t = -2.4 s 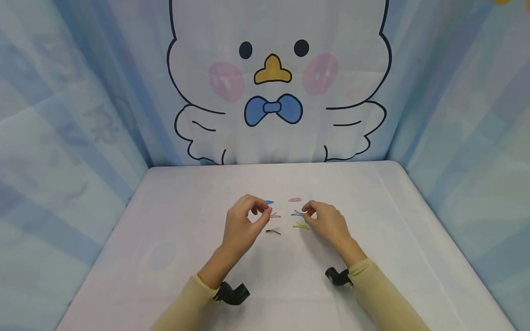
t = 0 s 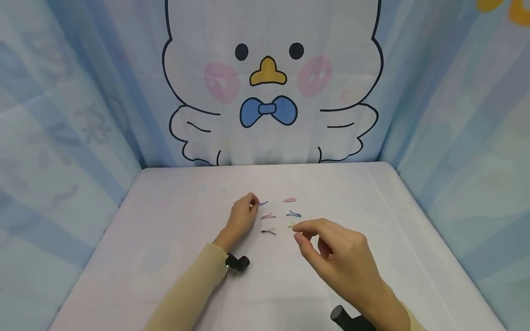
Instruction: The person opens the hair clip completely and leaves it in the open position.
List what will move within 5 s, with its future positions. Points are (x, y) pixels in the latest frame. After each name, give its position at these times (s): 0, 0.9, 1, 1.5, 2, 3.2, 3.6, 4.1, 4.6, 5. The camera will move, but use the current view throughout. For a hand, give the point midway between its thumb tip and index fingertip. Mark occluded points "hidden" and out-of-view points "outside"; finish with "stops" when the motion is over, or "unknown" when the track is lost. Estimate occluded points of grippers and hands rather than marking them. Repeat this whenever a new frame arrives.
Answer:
light blue snap hair clip: (262, 204) (283, 210) (288, 215) (294, 235) (299, 242) (298, 234) (284, 212) (279, 201) (271, 203) (271, 206)
left hand: (260, 203) (275, 212) (279, 216) (284, 233) (288, 240) (284, 232) (273, 214) (271, 201) (267, 202) (266, 205)
right hand: (296, 233) (303, 222) (301, 221) (300, 231) (306, 239) (306, 237) (314, 242) (317, 250) stops

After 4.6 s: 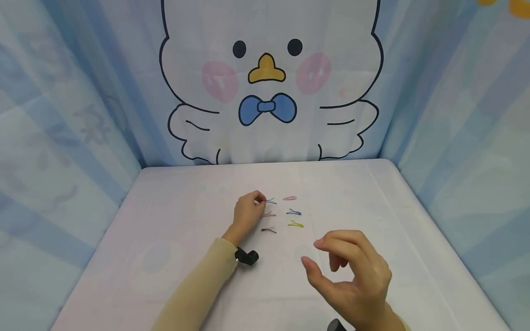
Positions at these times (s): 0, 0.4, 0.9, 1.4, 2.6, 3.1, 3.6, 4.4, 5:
pink snap hair clip: (290, 198) (290, 198) (290, 198) (290, 198) (289, 198) (291, 202) (285, 207) (282, 240) (286, 238)
left hand: (267, 200) (266, 204) (265, 205) (265, 206) (280, 248) (282, 245) (273, 233) (280, 237) (282, 237)
right hand: (315, 249) (315, 247) (310, 230) (297, 191) (295, 199) (296, 202) (291, 208) (295, 240) (300, 240)

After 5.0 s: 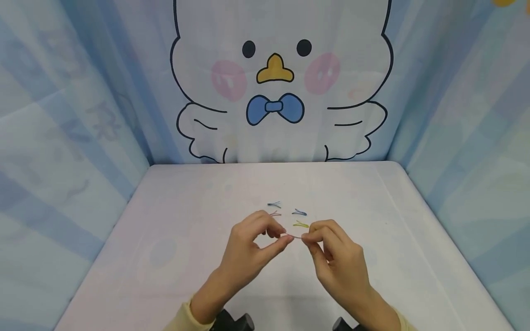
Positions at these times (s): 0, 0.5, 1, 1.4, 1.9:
pink snap hair clip: (295, 236) (299, 229) (295, 222) (305, 200) (301, 196)
left hand: (289, 236) (289, 237) (284, 228) (276, 226) (275, 233)
right hand: (307, 240) (310, 230) (305, 221) (314, 203) (309, 198)

